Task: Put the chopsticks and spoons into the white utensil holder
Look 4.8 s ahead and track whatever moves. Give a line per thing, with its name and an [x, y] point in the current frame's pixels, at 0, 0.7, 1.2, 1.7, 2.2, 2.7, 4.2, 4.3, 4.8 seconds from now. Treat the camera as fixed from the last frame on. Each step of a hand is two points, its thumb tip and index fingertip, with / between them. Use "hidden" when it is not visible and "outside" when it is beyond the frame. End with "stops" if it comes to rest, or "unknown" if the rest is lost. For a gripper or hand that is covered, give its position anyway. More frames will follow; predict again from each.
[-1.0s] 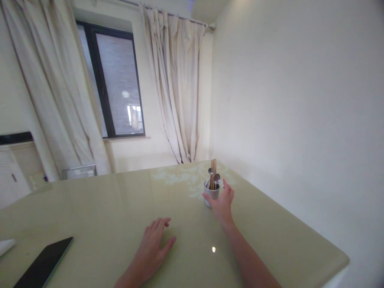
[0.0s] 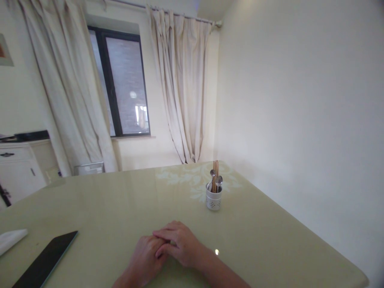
white utensil holder: [214, 198] [214, 198] [214, 198] [215, 195] [180, 221] [174, 232] [175, 255] stops
bunch of wooden chopsticks: [215, 176] [215, 176] [215, 176] [216, 175] [178, 196] [170, 203] [179, 215] stops
small long-handled metal spoon: [212, 175] [212, 175] [212, 175] [213, 175] [174, 194] [166, 204] [172, 209] stops
large metal spoon: [220, 182] [220, 182] [220, 182] [219, 180] [183, 199] [172, 212] [173, 225] stops
white ceramic soup spoon: [209, 187] [209, 187] [209, 187] [193, 198] [173, 212] [165, 224] [166, 238] stops
left hand: [160, 249]/[167, 253] [180, 255]/[177, 261] [175, 241]/[166, 259] [170, 235]/[164, 245] [175, 234]/[171, 216] [174, 239]/[173, 214] [168, 267]/[179, 226] stops
right hand: [153, 256]/[151, 233] [158, 254]/[155, 240] [182, 215]/[178, 210] [207, 193]/[219, 186] [173, 232]/[179, 208] [167, 255]/[170, 216] [176, 219]/[176, 221] [175, 219]/[176, 221] [174, 220]/[173, 222]

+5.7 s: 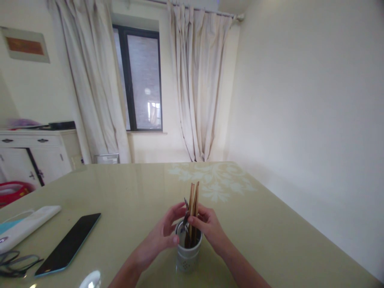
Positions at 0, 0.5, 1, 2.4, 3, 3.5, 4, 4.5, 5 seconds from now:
bunch of wooden chopsticks: [194, 212] [193, 214] [195, 214] [150, 183] [157, 228] [158, 221] [169, 210] [168, 208] [168, 203]
small long-handled metal spoon: [186, 205] [182, 208] hidden [187, 208] [190, 209] [190, 207] [195, 206] [195, 209] [207, 208]
left hand: [177, 240]/[185, 205] [184, 221]/[181, 201] [190, 191]/[194, 191] [138, 160]/[142, 159] [164, 195]/[162, 199] [157, 230]/[157, 211] [177, 230]/[181, 213] [172, 230]/[175, 215] [175, 216]/[185, 218]
right hand: [187, 218]/[186, 216] [188, 216]/[186, 219] [189, 212]/[189, 221] [186, 217]/[185, 215] [191, 215]/[188, 220] [188, 215]/[187, 218] [193, 213]/[197, 214] [191, 211]/[191, 210] [213, 196]/[210, 195]

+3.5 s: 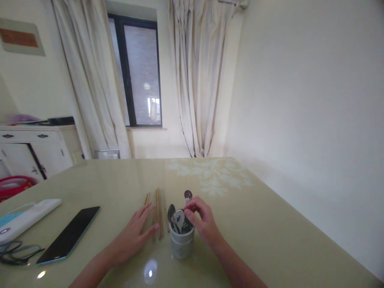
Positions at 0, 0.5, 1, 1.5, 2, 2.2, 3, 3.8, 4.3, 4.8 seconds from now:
bunch of wooden chopsticks: [156, 214] [166, 204] [165, 201] [153, 206] stops
small long-handled metal spoon: [188, 201] [192, 201] [191, 202] [203, 201] [186, 198] [180, 200] [151, 200] [147, 206] stops
large metal spoon: [172, 218] [172, 218] [172, 218] [172, 218] [172, 218] [172, 218] [177, 208] [174, 196] [144, 198] [152, 202]
white ceramic soup spoon: [179, 220] [179, 220] [179, 220] [179, 220] [179, 220] [179, 220] [179, 220] [179, 220] [184, 223] [186, 225]
left hand: [156, 223]/[156, 205] [175, 223]/[179, 207] [170, 222]/[174, 208] [172, 209]/[183, 212] [171, 207]/[171, 195] [171, 207]/[175, 209] [143, 205]/[147, 208] [168, 207]/[172, 203] [142, 201]/[145, 202] [150, 206]/[152, 207]
right hand: [186, 209]/[185, 212] [190, 207]/[195, 208] [188, 204]/[189, 203] [210, 190]/[208, 190] [196, 192]/[195, 193] [187, 196]/[186, 193] [195, 201]/[185, 204] [192, 203]/[184, 195] [188, 208]/[191, 209] [188, 215]/[191, 216]

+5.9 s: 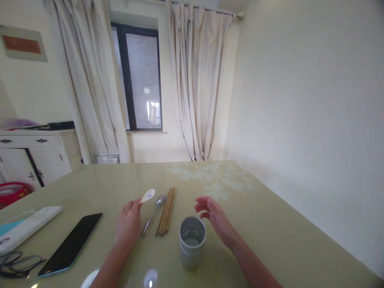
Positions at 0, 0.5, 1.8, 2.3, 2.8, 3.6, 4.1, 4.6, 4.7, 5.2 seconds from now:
white utensil holder: [193, 243] [191, 224] [172, 213] [171, 213] [172, 213] [196, 244] stops
white ceramic soup spoon: [146, 198] [151, 203] [147, 209] stops
wooden chopstick: hidden hidden hidden hidden hidden hidden [180, 206] [227, 189] [225, 196] [180, 232]
left hand: [141, 204]/[145, 201] [150, 208]/[151, 204] [164, 212]/[160, 199] [172, 226]/[167, 243] [177, 221]/[165, 201] [164, 215]/[166, 211] [172, 209]/[173, 213] [171, 207]/[173, 206] [167, 211]/[167, 210] [168, 218]/[168, 221]
right hand: [207, 199]/[196, 202] [187, 239]/[187, 211] [169, 228]/[177, 201] [196, 204]/[205, 214] [207, 201]/[219, 210] [201, 207]/[209, 215] [200, 202]/[205, 213] [227, 186]/[222, 190] [225, 188]/[221, 194] [200, 202]/[196, 213]

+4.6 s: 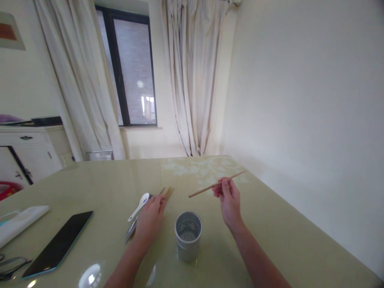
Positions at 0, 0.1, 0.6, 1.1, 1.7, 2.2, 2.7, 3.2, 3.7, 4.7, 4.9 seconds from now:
wooden chopstick: [217, 184] [214, 191] [185, 210] stops
wooden chopstick: hidden hidden [169, 202] [207, 188] [214, 193] [196, 206] [198, 205] [190, 209] stops
left hand: [165, 202]/[167, 202] [161, 206]/[161, 206] [162, 213]/[163, 216] [170, 205]/[173, 208] [163, 200]/[166, 205] [172, 228]/[182, 211] unknown
right hand: [220, 181]/[215, 184] [218, 183]/[214, 189] [194, 196]/[190, 207] [210, 184]/[205, 190] [219, 187]/[214, 191] [196, 201]/[194, 209] [198, 201]/[190, 204] [187, 208]/[187, 208] [191, 201]/[193, 212] [191, 197]/[188, 213] [189, 199]/[187, 213]

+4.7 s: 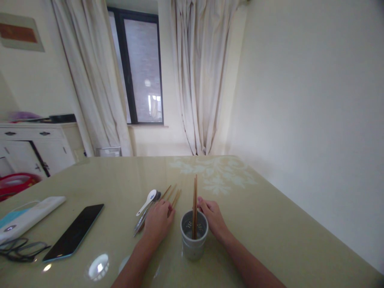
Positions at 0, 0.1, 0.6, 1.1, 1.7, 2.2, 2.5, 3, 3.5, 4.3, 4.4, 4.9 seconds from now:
wooden chopstick: [175, 201] [174, 201] [191, 202] [206, 191] [222, 189] [207, 200] [202, 199] [202, 201] [199, 203] stops
wooden chopstick: [174, 202] [174, 202] [174, 202] [174, 202] [176, 198] [179, 196] [179, 196] [178, 196] [179, 195] [214, 188] [229, 184] [213, 200]
left hand: [171, 209]/[171, 213] [170, 209]/[170, 213] [183, 207]/[182, 213] [175, 201]/[176, 207] [168, 207]/[168, 210] [172, 204]/[172, 207] [172, 205]/[174, 203] [172, 204]/[175, 200] [176, 203]/[177, 200] [172, 201]/[175, 202] [164, 203]/[166, 202] [168, 196]/[168, 198]
right hand: [198, 196]/[194, 211] [196, 198]/[193, 212] [192, 201]/[192, 211] [209, 187]/[208, 192] [229, 183]/[228, 179] [210, 192]/[207, 189] [202, 197]/[201, 198] [202, 199]/[202, 201] [199, 201]/[200, 204] [218, 185]/[214, 188] [233, 180]/[228, 181] [207, 193]/[206, 201]

